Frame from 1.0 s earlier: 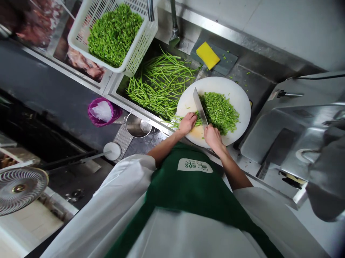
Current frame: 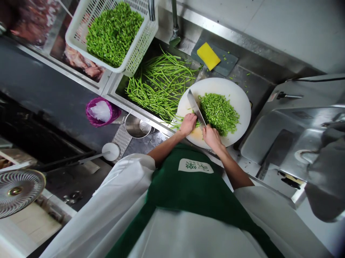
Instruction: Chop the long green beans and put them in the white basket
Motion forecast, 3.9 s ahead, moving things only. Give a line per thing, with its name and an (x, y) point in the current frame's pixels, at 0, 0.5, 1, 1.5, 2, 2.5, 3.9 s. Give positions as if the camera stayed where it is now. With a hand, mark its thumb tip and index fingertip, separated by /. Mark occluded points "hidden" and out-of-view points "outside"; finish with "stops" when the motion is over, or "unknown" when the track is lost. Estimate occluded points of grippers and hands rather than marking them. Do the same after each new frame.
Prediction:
steel cleaver: (196, 108) (193, 109) (207, 112) (201, 109) (199, 108) (200, 107) (191, 109)
left hand: (196, 119)/(197, 120) (192, 122)/(192, 121) (202, 125)/(200, 115) (195, 127)/(196, 123) (195, 127)/(196, 123) (193, 127)/(194, 127) (190, 127)/(190, 127)
right hand: (204, 129)/(205, 130) (201, 130)/(203, 130) (212, 133)/(214, 132) (208, 128)/(209, 127) (206, 129)/(207, 129) (205, 128)/(207, 128) (198, 129)/(200, 129)

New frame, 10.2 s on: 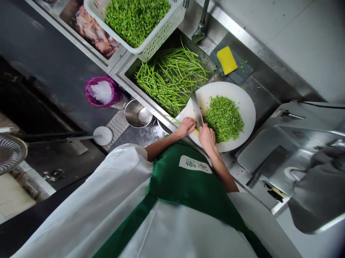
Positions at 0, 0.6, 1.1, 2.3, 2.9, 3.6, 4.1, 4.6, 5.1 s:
steel cleaver: (197, 109) (195, 108) (195, 109) (196, 109) (221, 112) (235, 144) (248, 144) (226, 120) (193, 98)
left hand: (196, 125)/(196, 126) (191, 125)/(191, 126) (190, 125)/(190, 127) (189, 127)/(189, 129) (188, 106)/(193, 103) (204, 135)/(213, 123) (225, 108)/(222, 109) (193, 120)/(193, 120) (192, 118)/(192, 119)
right hand: (201, 128)/(202, 128) (199, 127)/(200, 128) (198, 128)/(199, 129) (198, 128)/(199, 128) (227, 134)/(230, 133) (245, 166)/(247, 166) (245, 164)/(245, 167) (222, 142)/(218, 144) (196, 117)/(195, 118)

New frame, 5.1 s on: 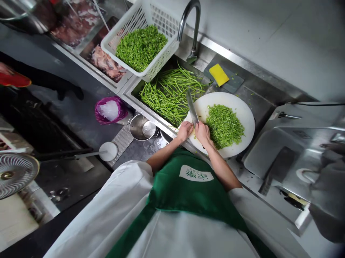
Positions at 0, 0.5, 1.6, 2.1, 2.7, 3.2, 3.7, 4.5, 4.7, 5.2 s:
steel cleaver: (192, 108) (255, 129) (240, 143) (238, 147) (234, 153) (215, 137) (144, 59) (226, 118) (242, 130) (243, 141)
pile of chopped green beans: (224, 125) (224, 125) (224, 125) (227, 126) (230, 128) (219, 119) (137, 35) (222, 122) stops
left hand: (193, 127)/(193, 128) (207, 149)/(209, 129) (235, 148)/(233, 134) (236, 150)/(236, 140) (237, 152)/(239, 142) (219, 135)/(220, 124) (146, 46)/(142, 34) (210, 109)/(212, 101) (224, 115)/(224, 107) (214, 118)/(213, 108)
right hand: (197, 125)/(196, 126) (250, 147)/(247, 147) (231, 155)/(232, 158) unknown

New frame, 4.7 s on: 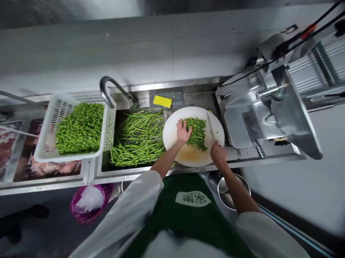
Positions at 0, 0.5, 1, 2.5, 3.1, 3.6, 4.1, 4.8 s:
steel cleaver: (211, 128) (218, 134) (217, 137) (185, 149) (218, 147) (219, 137) (209, 123) (221, 155)
left hand: (191, 127)/(186, 121) (187, 135)/(180, 128) (196, 119)/(199, 119) (175, 143)/(176, 145) (192, 128)/(192, 129) (175, 133)/(171, 135) (80, 206)/(68, 210) (194, 136)/(188, 126)
right hand: (215, 148)/(215, 146) (221, 153)/(221, 153) (223, 154)/(222, 156) (199, 163)/(200, 163) (224, 167)/(225, 171) (225, 154)/(226, 156) (215, 140)/(218, 137) (218, 169)/(221, 176)

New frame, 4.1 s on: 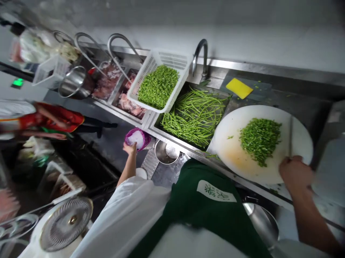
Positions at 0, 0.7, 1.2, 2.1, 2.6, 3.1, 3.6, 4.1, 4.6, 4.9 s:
steel cleaver: (291, 138) (283, 182) (274, 153) (260, 144) (160, 93) (220, 131) (285, 173) (286, 143) (272, 141) (262, 137)
pile of chopped green beans: (260, 139) (260, 136) (260, 134) (253, 131) (151, 85) (256, 130) (273, 135) (276, 138) (277, 135) (266, 129)
left hand: (137, 141)/(131, 138) (259, 141)/(255, 127) (270, 158)/(271, 141) (256, 149)/(260, 135) (156, 87)/(151, 84) (207, 107)/(210, 105) (273, 126)/(274, 123) (264, 151)/(268, 133) (269, 150)/(274, 138) (262, 146)/(268, 132)
right hand: (285, 161)/(292, 160) (268, 192)/(266, 201) (255, 163)/(255, 167) (234, 156)/(237, 162) (165, 106)/(168, 107) unknown

